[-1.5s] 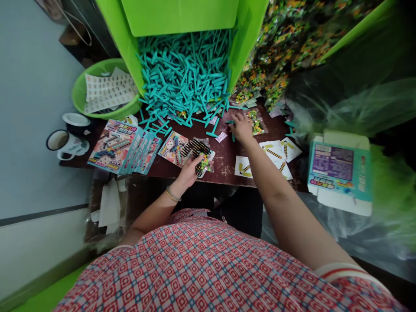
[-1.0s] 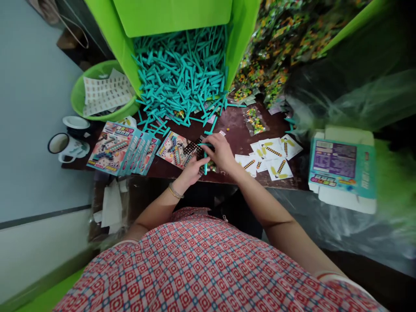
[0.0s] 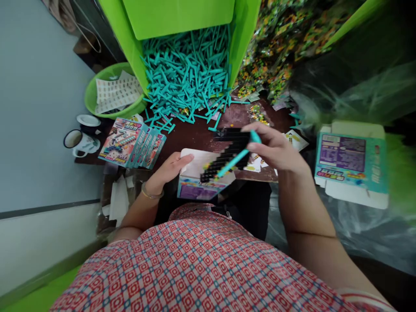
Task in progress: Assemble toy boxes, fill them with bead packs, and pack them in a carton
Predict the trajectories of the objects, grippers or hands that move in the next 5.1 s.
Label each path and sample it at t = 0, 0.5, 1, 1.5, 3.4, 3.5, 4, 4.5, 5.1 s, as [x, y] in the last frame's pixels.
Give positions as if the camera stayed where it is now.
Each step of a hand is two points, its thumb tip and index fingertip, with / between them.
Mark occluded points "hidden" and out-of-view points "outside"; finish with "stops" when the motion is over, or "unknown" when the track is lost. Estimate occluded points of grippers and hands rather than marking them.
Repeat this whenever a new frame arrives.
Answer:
teal toy box: [200, 180] [198, 188] [198, 188] [196, 189] [112, 135] [113, 132] [111, 138] stops
teal toy box: [351, 163] [351, 163] [351, 163] [351, 163] [351, 163] [355, 157] [251, 131] [197, 158] [198, 182]
bead pack with black pegboard: [226, 154] [192, 171] hidden hidden hidden hidden hidden hidden hidden
teal T-shaped stick: [238, 157] [206, 170] [204, 180] hidden hidden hidden hidden hidden hidden
left hand: [193, 157]/[192, 164] [186, 157]/[191, 165] [181, 161]/[192, 168] [188, 178]/[191, 176] [134, 150]/[118, 135] [137, 153]/[123, 134] [221, 171]/[217, 149] [191, 160]/[176, 144] [185, 166]/[185, 163]
right hand: [246, 148]/[237, 135] [203, 175]/[196, 169] [208, 174]/[201, 161] [203, 177]/[202, 167] [262, 154]/[258, 151] [297, 150]/[311, 143] [250, 170]/[247, 150] [206, 163]/[203, 156] [209, 170]/[208, 179]

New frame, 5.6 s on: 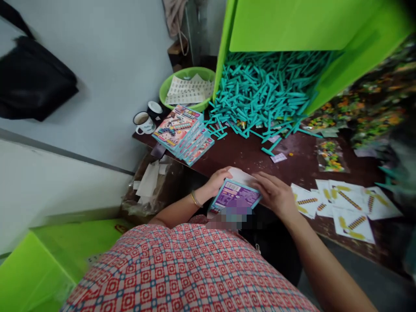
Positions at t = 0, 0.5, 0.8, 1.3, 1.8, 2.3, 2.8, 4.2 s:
teal toy box: [234, 198] [241, 199] [234, 202] [235, 189] [250, 169] [257, 167] [272, 173] [272, 174]
small pink label: [279, 158] [279, 158] [279, 158] [279, 158] [279, 158] [266, 167] [252, 178] hidden
white sticker sheet: [304, 201] [304, 201] [304, 201] [304, 201] [304, 201] [304, 201] [304, 201] [277, 182]
left hand: [233, 179]/[239, 174] [232, 176]/[237, 178] [233, 181]/[235, 180] [212, 159]/[217, 160] [255, 203]/[263, 186] [248, 177]/[250, 175] [242, 171]/[244, 167] [237, 169]/[239, 166]
right hand: [254, 183]/[249, 179] [250, 184]/[242, 179] [248, 200]/[241, 185] [242, 201]/[244, 185] [286, 190]/[288, 184] [255, 178]/[264, 165] [257, 186]/[247, 177] [281, 193]/[274, 191]

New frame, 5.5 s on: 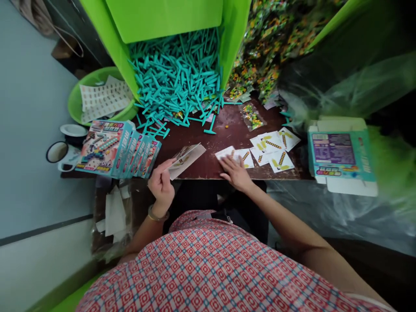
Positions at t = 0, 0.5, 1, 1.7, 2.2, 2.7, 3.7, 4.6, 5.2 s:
teal toy box: [185, 160] [197, 153] [205, 146] [205, 146] [205, 146] [205, 146] [179, 160] [209, 192] [197, 175]
bag of colorful beads: [252, 115] [252, 110] [184, 140] [210, 144] [221, 152] [232, 144] [232, 148] [211, 167] hidden
teal T-shaped stick: [212, 125] [212, 125] [209, 127] [206, 151] [216, 157] [228, 150] [233, 160] [230, 170] [207, 162]
black pegboard: hidden hidden hidden hidden hidden [289, 118] [245, 153] [219, 155] hidden
left hand: [165, 171]/[173, 164] [217, 171]/[216, 163] [186, 140]/[184, 140] [210, 143]/[210, 145] [218, 152]/[219, 150] [233, 144]/[231, 144] [213, 184]/[212, 165] [196, 150]/[205, 158] [171, 150]/[179, 160]
right hand: [223, 171]/[220, 160] [247, 121]/[247, 113] [209, 131]/[206, 130] [247, 130]/[241, 129] [386, 103]/[377, 110] [292, 134]/[286, 126] [247, 154]/[245, 152] [215, 141]/[215, 138] [218, 162]/[209, 159]

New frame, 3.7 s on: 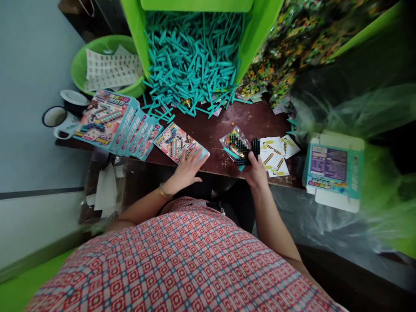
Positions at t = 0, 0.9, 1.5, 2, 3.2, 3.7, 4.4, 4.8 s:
teal toy box: [181, 146] [205, 180] [199, 161] [208, 143] [214, 148] [214, 148] hidden hidden
teal toy box: [334, 171] [334, 171] [334, 171] [334, 171] [334, 171] [334, 171] [343, 159] [377, 160]
bag of colorful beads: [234, 144] [214, 159] hidden hidden hidden hidden hidden hidden
teal T-shaped stick: [233, 156] [230, 163] [209, 151] hidden hidden hidden hidden hidden
black pegboard: [246, 151] [222, 147] hidden hidden hidden hidden hidden hidden
left hand: [209, 176]/[211, 157] [199, 138]/[207, 148] [175, 133]/[181, 145] [188, 135]/[194, 131] [199, 149]/[208, 135] [191, 165]/[184, 150] unknown
right hand: [248, 151]/[246, 150] [221, 132]/[221, 129] [220, 153]/[211, 149] [227, 138]/[218, 133] [222, 144]/[212, 138] [235, 143]/[232, 121] [314, 168]/[335, 159] [364, 166]/[371, 158]

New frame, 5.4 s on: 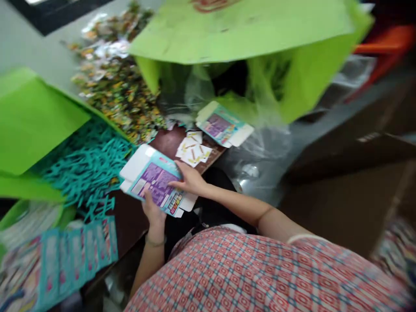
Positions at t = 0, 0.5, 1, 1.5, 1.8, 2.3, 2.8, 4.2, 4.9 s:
teal toy box: [158, 181] [176, 156] [157, 166] [140, 210] [143, 231] [142, 237] [144, 239] [141, 210] [121, 212]
left hand: [150, 187]/[150, 183] [152, 185]/[141, 175] [155, 188]/[157, 176] [143, 204]/[125, 199] [133, 221]/[139, 221] [133, 224]/[134, 210] [132, 230]/[144, 223] [171, 215]/[168, 206] [113, 224]/[126, 215]
right hand: [167, 183]/[170, 160] [191, 151]/[196, 150] unknown

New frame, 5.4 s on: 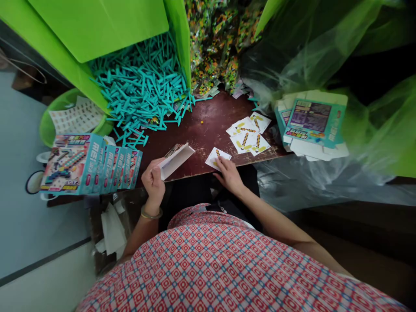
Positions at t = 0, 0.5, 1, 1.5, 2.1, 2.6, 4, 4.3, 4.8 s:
teal toy box: [176, 160] [178, 161] [169, 166] [176, 151] stops
bag of colorful beads: hidden hidden hidden [226, 75] [186, 126] [192, 137] [210, 151] [212, 149] [178, 163]
teal T-shaped stick: hidden hidden hidden hidden hidden hidden [222, 126] [222, 126] [211, 131]
black pegboard: hidden hidden hidden hidden hidden hidden [395, 83] [217, 140] [175, 152]
left hand: [155, 166]/[166, 162] [156, 168]/[167, 163] [153, 177]/[163, 167] [188, 154]/[190, 150] [184, 123]/[189, 124] [193, 128]/[196, 132] [210, 143]/[207, 143] [219, 151]/[214, 144] [178, 155]/[179, 154]
right hand: [215, 174]/[213, 163] [231, 155]/[230, 155] [185, 161]/[175, 159] [231, 81]/[229, 76] [200, 125]/[190, 124] [241, 102]/[233, 101] [375, 98]/[376, 104] [222, 161]/[223, 166] [215, 131]/[212, 131]

